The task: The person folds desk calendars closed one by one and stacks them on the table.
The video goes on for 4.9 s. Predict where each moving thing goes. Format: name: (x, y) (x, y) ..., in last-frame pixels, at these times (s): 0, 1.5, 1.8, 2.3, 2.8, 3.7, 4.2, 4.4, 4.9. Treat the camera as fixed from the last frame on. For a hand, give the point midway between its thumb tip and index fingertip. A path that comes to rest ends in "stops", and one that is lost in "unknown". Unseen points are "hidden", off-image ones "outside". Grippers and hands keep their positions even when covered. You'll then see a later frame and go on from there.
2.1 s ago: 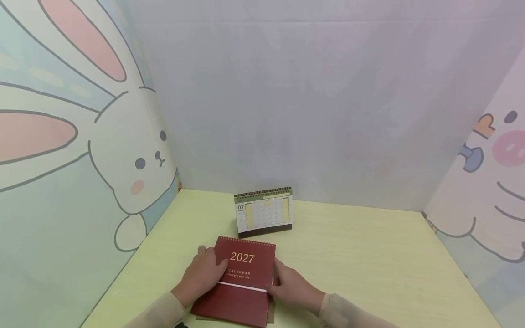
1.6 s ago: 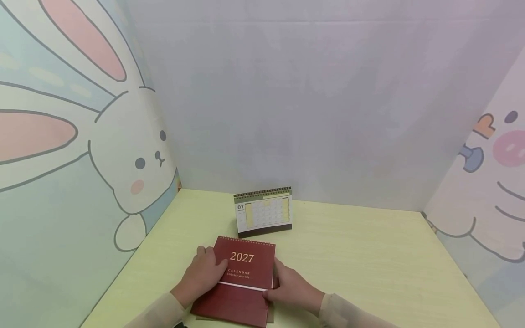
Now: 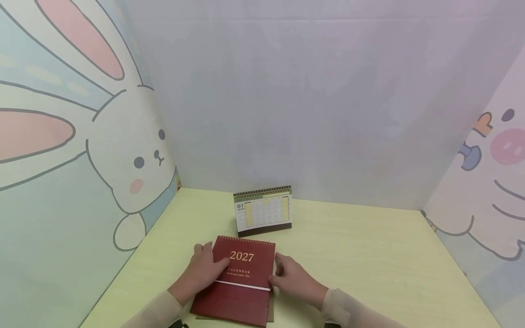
left hand: (218, 255) (226, 211) (228, 208) unknown
right hand: (267, 273) (293, 222) (292, 217) stops

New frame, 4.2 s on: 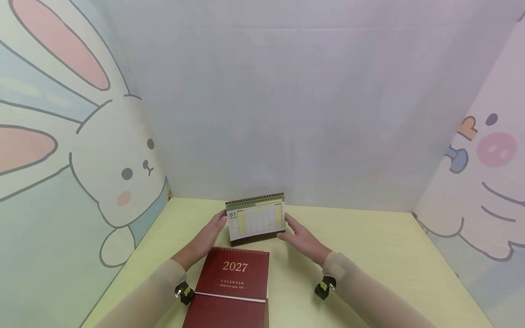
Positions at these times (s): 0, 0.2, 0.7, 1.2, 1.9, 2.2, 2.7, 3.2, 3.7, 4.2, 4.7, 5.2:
left hand: (224, 213) (224, 212) (223, 207) (221, 202) (221, 195) (221, 193) unknown

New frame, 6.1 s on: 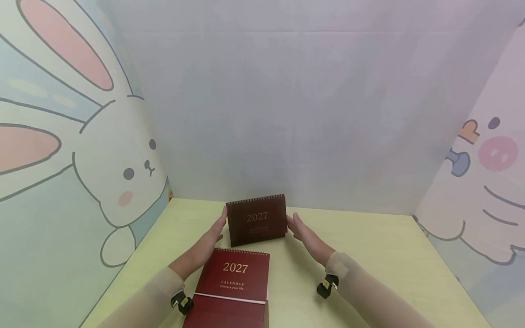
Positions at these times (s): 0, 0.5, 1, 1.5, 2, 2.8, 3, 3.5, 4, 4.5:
left hand: (223, 214) (222, 214) (222, 214) (227, 210) (231, 213) (229, 210) (230, 213) (229, 215) (229, 212) (231, 205)

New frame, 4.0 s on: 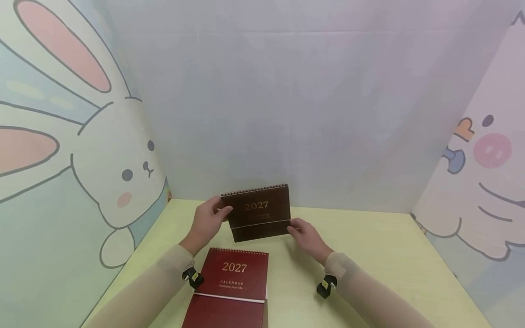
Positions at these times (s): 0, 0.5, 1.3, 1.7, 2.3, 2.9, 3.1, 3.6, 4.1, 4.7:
dark brown 2027 desk calendar: (258, 213) (260, 212) (265, 217) (268, 223) (278, 234) (289, 250) (293, 255) (300, 264) (305, 272) (306, 279)
left hand: (227, 212) (230, 205) (232, 202) (237, 205) (250, 215) (260, 229) (263, 232) (270, 240) (274, 245) (277, 258)
right hand: (288, 230) (290, 230) (296, 242) (302, 248) (316, 265) (331, 286) (335, 291) (346, 303) (351, 310) (348, 313)

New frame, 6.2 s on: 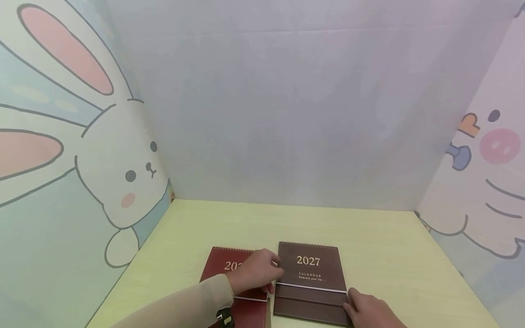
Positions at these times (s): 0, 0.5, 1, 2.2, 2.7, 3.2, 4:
left hand: (283, 271) (284, 267) (307, 264) (311, 287) stops
right hand: (349, 315) (348, 309) (322, 271) (309, 288) stops

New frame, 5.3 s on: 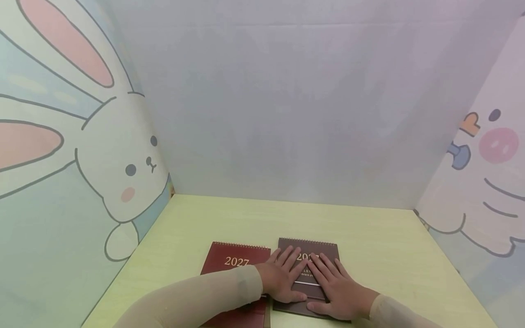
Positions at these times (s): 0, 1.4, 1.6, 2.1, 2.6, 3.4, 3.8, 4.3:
dark brown 2027 desk calendar: (310, 278) (311, 279) (311, 279) (311, 279) (310, 278) (311, 275) (316, 270) (317, 268)
right hand: (308, 287) (326, 260) (335, 260) (342, 276) (335, 273) (343, 269) (351, 265) (351, 263)

